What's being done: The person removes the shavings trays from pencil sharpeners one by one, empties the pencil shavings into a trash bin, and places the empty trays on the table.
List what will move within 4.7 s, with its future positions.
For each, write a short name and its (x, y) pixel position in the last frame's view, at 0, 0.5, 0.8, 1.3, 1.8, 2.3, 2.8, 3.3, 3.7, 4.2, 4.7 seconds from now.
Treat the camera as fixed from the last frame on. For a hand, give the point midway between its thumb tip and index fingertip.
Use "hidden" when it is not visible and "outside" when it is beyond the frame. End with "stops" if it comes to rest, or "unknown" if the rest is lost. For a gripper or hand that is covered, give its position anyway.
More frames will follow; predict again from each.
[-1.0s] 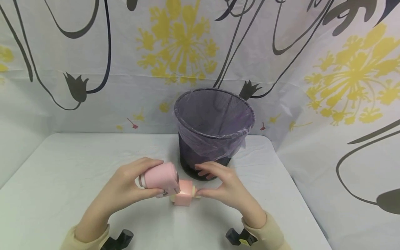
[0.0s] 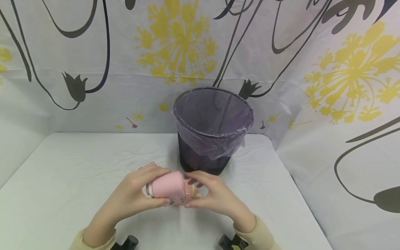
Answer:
pink pencil sharpener body: (168, 187) (171, 189) (172, 190) (172, 191) (172, 192) (172, 192) (172, 193) (171, 193) (170, 193) (167, 193) (156, 185)
clear pink shavings tray: (181, 194) (185, 194) (187, 195) (187, 195) (187, 195) (188, 195) (189, 195) (189, 195) (189, 196) (189, 195) (188, 189)
left hand: (174, 188) (177, 191) (178, 191) (178, 192) (177, 192) (178, 192) (178, 193) (177, 193) (176, 193) (174, 192) (163, 185)
right hand: (188, 190) (186, 194) (187, 195) (188, 197) (189, 198) (189, 199) (190, 199) (190, 198) (191, 198) (194, 196) (200, 190)

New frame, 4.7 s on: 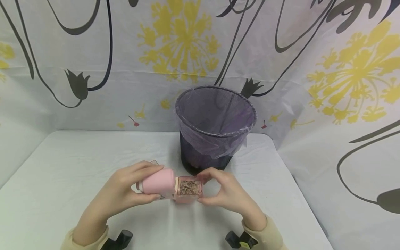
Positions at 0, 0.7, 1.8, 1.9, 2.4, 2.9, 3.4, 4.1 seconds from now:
pink pencil sharpener body: (158, 183) (153, 176) (153, 176) (154, 177) (155, 178) (155, 180) stops
clear pink shavings tray: (189, 187) (196, 182) (206, 176) (207, 176) (211, 175) stops
left hand: (165, 183) (160, 176) (159, 176) (159, 177) (160, 179) stops
right hand: (202, 188) (208, 183) (217, 179) (218, 178) (222, 178) (224, 177) stops

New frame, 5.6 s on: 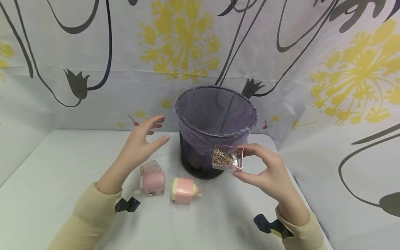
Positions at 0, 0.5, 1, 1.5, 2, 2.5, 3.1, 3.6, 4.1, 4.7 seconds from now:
clear pink shavings tray: (227, 158) (236, 144) (236, 131) (235, 120) (234, 112) (233, 105) (235, 102) stops
left hand: (170, 127) (178, 118) (185, 116) (188, 119) stops
right hand: (240, 161) (247, 147) (249, 134) (248, 123) (247, 115) (244, 107) (245, 104) stops

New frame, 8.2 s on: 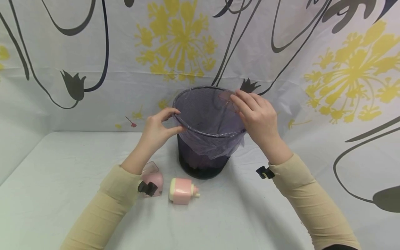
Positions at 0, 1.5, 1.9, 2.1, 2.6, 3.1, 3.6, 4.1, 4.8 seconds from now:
clear pink shavings tray: (228, 99) (230, 96) (232, 94) (232, 93) (232, 91) (233, 89) (233, 90) (235, 93) (240, 99)
right hand: (241, 100) (242, 98) (242, 96) (242, 96) (242, 94) (244, 92) (243, 93) (244, 96) (250, 101)

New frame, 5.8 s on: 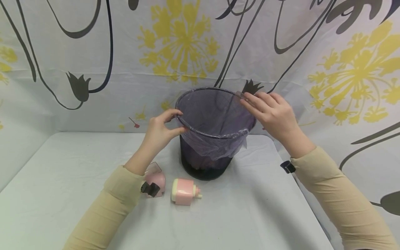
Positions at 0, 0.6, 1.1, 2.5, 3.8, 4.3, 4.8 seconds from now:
clear pink shavings tray: (242, 97) (243, 102) (244, 100) (261, 99) (272, 112) (269, 122) (265, 131)
right hand: (252, 100) (253, 103) (254, 102) (274, 99) (282, 116) (278, 127) (272, 136)

